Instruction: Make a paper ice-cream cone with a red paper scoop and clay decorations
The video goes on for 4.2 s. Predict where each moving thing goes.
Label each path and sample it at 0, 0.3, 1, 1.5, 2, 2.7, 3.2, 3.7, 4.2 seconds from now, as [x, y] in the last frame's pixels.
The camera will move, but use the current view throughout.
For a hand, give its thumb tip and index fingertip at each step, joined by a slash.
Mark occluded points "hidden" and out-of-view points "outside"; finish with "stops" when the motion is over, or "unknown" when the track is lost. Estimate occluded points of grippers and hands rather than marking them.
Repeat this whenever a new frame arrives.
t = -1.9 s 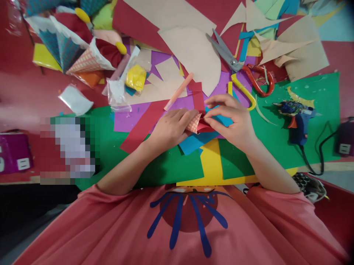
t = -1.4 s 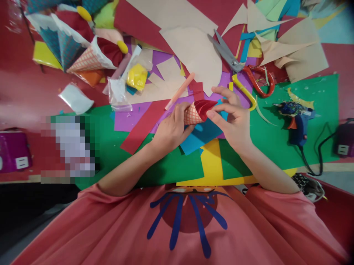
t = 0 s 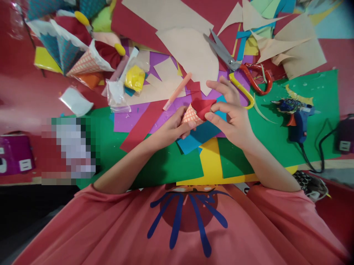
left hand: [198, 122]/[198, 115] [197, 122]/[196, 112] [198, 126]/[188, 104] [196, 122]/[194, 108] [195, 122]/[193, 108] [187, 107]/[194, 120] [196, 118]/[196, 116] [197, 126]/[182, 104] [192, 122]/[183, 108]
right hand: [202, 115]/[205, 120] [202, 115]/[205, 120] [202, 115]/[200, 119] [203, 115]/[202, 120] [203, 115]/[202, 120] [226, 97]/[219, 102] [205, 113]/[206, 118] [212, 116]/[209, 118] [208, 119]/[206, 118]

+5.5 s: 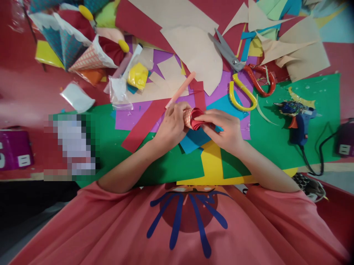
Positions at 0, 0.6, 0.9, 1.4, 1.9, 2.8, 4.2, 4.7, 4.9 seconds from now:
paper ice-cream cone with red pleated scoop: [193, 119] [191, 105] [181, 98] [199, 115] stops
left hand: [193, 120]/[188, 110] [197, 121]/[192, 110] [195, 109]/[184, 105] [207, 131]/[197, 115] [208, 129]/[198, 119] [201, 120]/[201, 121] [207, 127]/[197, 109] [208, 126]/[198, 118] [208, 125]/[198, 117]
right hand: [201, 123]/[192, 122] [220, 112]/[214, 106] [210, 114]/[204, 113] [207, 113]/[208, 121] [209, 113]/[210, 121] [222, 101]/[218, 109] [208, 116]/[208, 123] [210, 117]/[211, 124] [210, 116]/[212, 125]

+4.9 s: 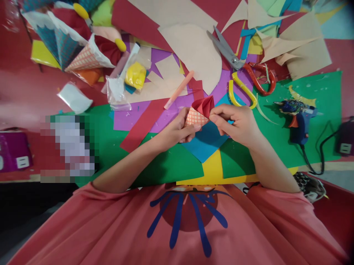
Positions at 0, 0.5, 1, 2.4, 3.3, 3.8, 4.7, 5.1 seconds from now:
left hand: [207, 125]/[197, 117] [202, 125]/[195, 106] [197, 123]/[195, 103] [203, 130]/[191, 111] [203, 125]/[194, 109] [201, 128]/[193, 103] stops
right hand: [210, 116]/[211, 125] [211, 112]/[211, 120] [204, 116]/[206, 126] [206, 120]/[205, 128] [209, 115]/[211, 123] [202, 119]/[203, 123] [197, 118]/[202, 124] [198, 114]/[204, 123]

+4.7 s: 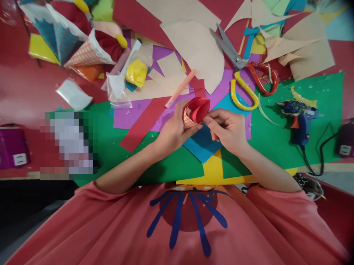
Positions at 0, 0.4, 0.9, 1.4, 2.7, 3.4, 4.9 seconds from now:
paper ice-cream cone with red pleated scoop: [196, 112] [196, 113] [197, 113] [198, 114] [193, 114] [194, 111] [200, 120]
left hand: [202, 127]/[193, 102] [202, 127]/[194, 102] [201, 125]/[192, 101] [198, 124]/[193, 102] [197, 123]/[195, 107] [197, 124]/[197, 100] [209, 129]/[207, 112]
right hand: [199, 117]/[203, 124] [200, 113]/[205, 122] [196, 117]/[205, 119] [197, 121]/[198, 115] [197, 121]/[199, 130] [200, 115]/[202, 124] [213, 110]/[210, 105]

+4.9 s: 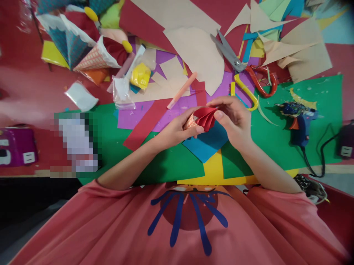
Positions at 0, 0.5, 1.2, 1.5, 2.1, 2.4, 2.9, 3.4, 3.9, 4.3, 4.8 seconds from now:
paper ice-cream cone with red pleated scoop: [200, 120] [199, 115] [199, 116] [198, 115] [192, 116] [196, 119] [198, 116] [201, 117] [202, 120] [200, 116] [205, 113]
left hand: [209, 129]/[207, 113] [195, 111]/[202, 115] [191, 95]/[208, 119] [189, 95]/[206, 120] [192, 106]/[201, 128] [194, 98]/[201, 128] [206, 127]/[198, 108] [205, 121]/[200, 112] [202, 112]/[205, 134] [197, 114]/[203, 126] [193, 107]/[207, 101]
right hand: [213, 111]/[210, 106] [213, 117]/[214, 113] [214, 110]/[212, 105] [210, 114]/[207, 114] [210, 118]/[208, 104] [200, 130]/[200, 99] [205, 121]/[203, 124] [210, 121]/[204, 124] [206, 120]/[201, 102] [213, 117]/[210, 100] [198, 129]/[197, 105]

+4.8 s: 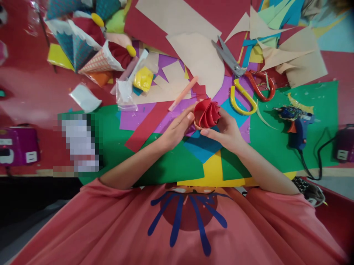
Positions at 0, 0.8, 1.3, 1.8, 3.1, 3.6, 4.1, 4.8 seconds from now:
paper ice-cream cone with red pleated scoop: [206, 116] [209, 120] [213, 113] [216, 111] [202, 120] [210, 113] [211, 112] [210, 110]
left hand: [194, 111]/[207, 104] [207, 138]/[210, 113] [206, 121]/[215, 104] [211, 126]/[223, 94] [199, 107]/[211, 103] [203, 111]/[202, 114] [205, 119]/[206, 112] [201, 113]/[200, 109]
right hand: [199, 132]/[198, 108] [202, 128]/[207, 105] [203, 123]/[209, 99] [204, 123]/[211, 99] [197, 133]/[199, 127] [199, 127]/[202, 115] [203, 123]/[204, 121] [204, 120]/[203, 104]

